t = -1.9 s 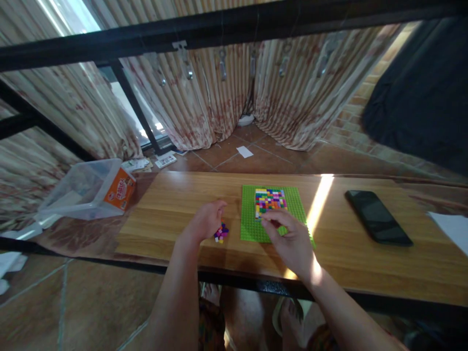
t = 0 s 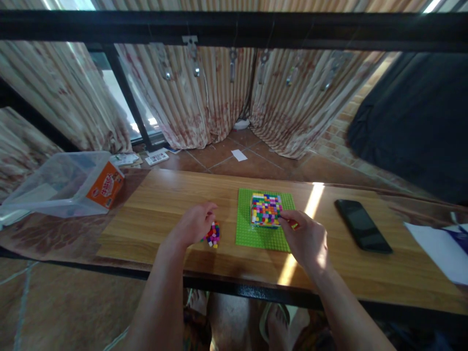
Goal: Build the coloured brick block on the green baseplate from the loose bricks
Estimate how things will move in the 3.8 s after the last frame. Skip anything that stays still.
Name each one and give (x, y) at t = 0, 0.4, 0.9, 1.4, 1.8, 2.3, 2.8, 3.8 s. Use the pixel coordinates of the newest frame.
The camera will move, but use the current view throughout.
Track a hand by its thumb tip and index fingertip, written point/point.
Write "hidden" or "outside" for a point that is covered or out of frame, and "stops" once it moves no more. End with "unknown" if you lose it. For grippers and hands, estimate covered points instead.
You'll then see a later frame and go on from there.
small magenta brick: hidden hidden hidden hidden hidden (216, 237) (244, 225) (279, 216)
right hand: (284, 218)/(280, 217) (284, 217)/(283, 216) (280, 210)/(279, 209) (280, 209)/(280, 210) (253, 229)/(248, 227) (217, 240)/(214, 242) (246, 229)/(243, 228) (281, 218)/(281, 218)

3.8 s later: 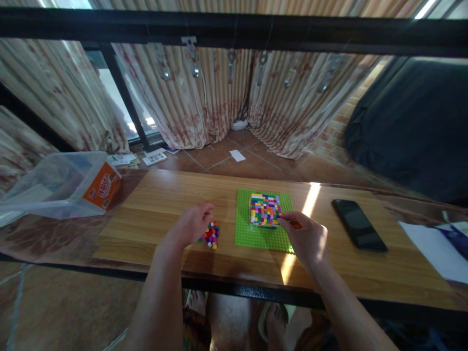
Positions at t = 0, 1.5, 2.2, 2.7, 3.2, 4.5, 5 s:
small magenta brick: (278, 216) (263, 217) hidden hidden hidden hidden hidden
left hand: (210, 215)/(214, 209) (205, 215)/(210, 208) (234, 203)/(230, 192) (254, 196)/(242, 188) (259, 199)/(246, 191) (251, 201)/(246, 195) (260, 207)/(248, 194)
right hand: (280, 218)/(280, 218) (268, 221)/(262, 220) (294, 207)/(289, 204) (270, 205)/(274, 196) (267, 205)/(274, 194) (271, 203)/(270, 195) (271, 205)/(272, 197)

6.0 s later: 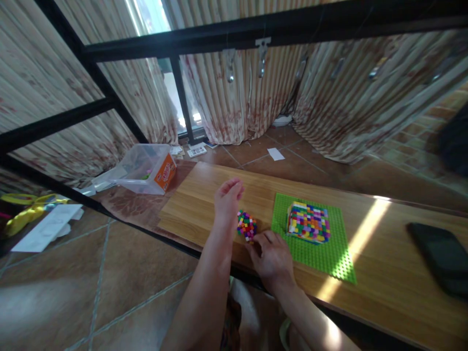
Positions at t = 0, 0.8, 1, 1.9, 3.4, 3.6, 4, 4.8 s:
small yellow brick: (249, 242) (302, 235) (335, 234) (327, 234) hidden hidden hidden hidden
small pink brick: hidden hidden hidden hidden hidden hidden (252, 236) (322, 235)
left hand: (244, 184)/(241, 182) (277, 198)/(277, 196) (285, 203)/(287, 202) (291, 208)/(293, 208) (253, 187)/(253, 184) (252, 188)/(252, 185) (252, 189)/(253, 186) (272, 201)/(275, 200)
right hand: (249, 243)/(252, 242) (303, 241)/(298, 237) (339, 236)/(338, 234) (328, 235)/(328, 236) (260, 246)/(252, 244) (253, 243)/(247, 242) (254, 239)/(248, 242) (329, 237)/(324, 237)

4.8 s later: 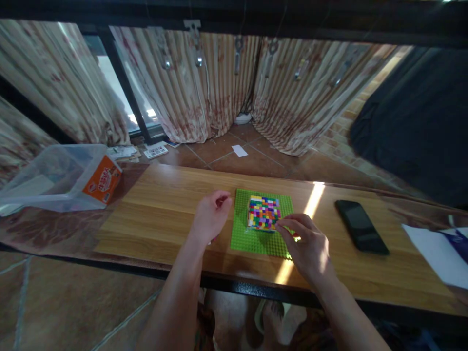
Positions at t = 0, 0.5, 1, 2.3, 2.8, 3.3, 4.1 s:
left hand: (229, 200)/(233, 198) (229, 201)/(233, 199) (232, 203)/(236, 203) (272, 217)/(266, 198) (274, 217)/(268, 203) (250, 198)/(246, 188) (207, 189)/(208, 183)
right hand: (280, 226)/(277, 227) (282, 226)/(276, 228) (282, 225)/(274, 226) (282, 222)/(277, 217) (284, 221)/(277, 220) (293, 217)/(287, 215) (215, 240)/(212, 241)

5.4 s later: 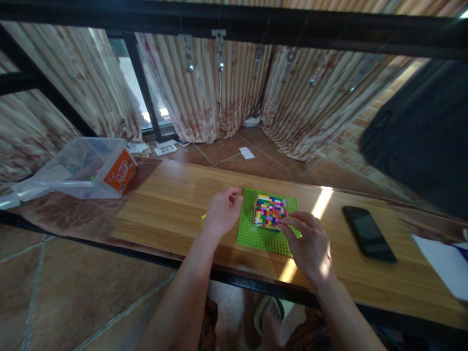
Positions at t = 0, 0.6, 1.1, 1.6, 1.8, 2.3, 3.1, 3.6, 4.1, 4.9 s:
small purple brick: hidden hidden hidden hidden hidden (225, 229) (250, 230) (276, 220) stops
left hand: (240, 197)/(243, 195) (247, 202)/(250, 201) (239, 200)/(242, 197) (223, 194)/(225, 190) (222, 194)/(223, 190) (220, 194)/(220, 191) (224, 196)/(225, 193) (232, 198)/(232, 195) (248, 209)/(253, 206) (268, 227)/(276, 225)
right hand: (282, 223)/(279, 223) (284, 223)/(279, 225) (286, 223)/(282, 220) (234, 237)/(228, 236) (229, 232)/(223, 228) (228, 232)/(224, 231) (253, 232)/(247, 230) (282, 223)/(273, 221) (281, 223)/(271, 214) (284, 218)/(282, 214)

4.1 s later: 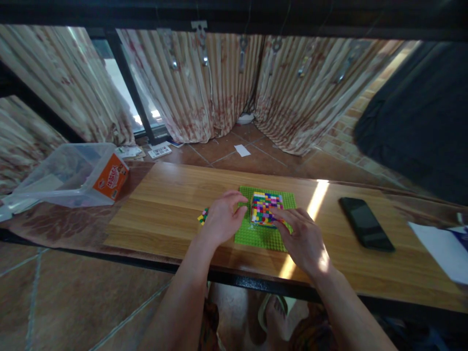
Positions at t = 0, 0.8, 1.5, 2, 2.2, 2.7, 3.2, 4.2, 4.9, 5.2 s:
small dark pink brick: hidden hidden hidden hidden hidden hidden (222, 231) (231, 235) (267, 216) (269, 214)
left hand: (244, 208)/(249, 204) (265, 225)/(273, 222) (268, 227)/(273, 223) (220, 192)/(227, 190) (215, 191)/(221, 189) (214, 193)/(219, 189) (218, 195)/(223, 192) (227, 200)/(233, 197) (255, 213)/(258, 205) (260, 216)/(260, 198)
right hand: (278, 219)/(268, 212) (280, 214)/(278, 211) (278, 215)/(276, 210) (242, 228)/(236, 226) (226, 230)/(220, 229) (222, 234)/(218, 236) (224, 230)/(221, 236) (232, 238)/(227, 239) (273, 218)/(264, 213) (273, 216)/(265, 210)

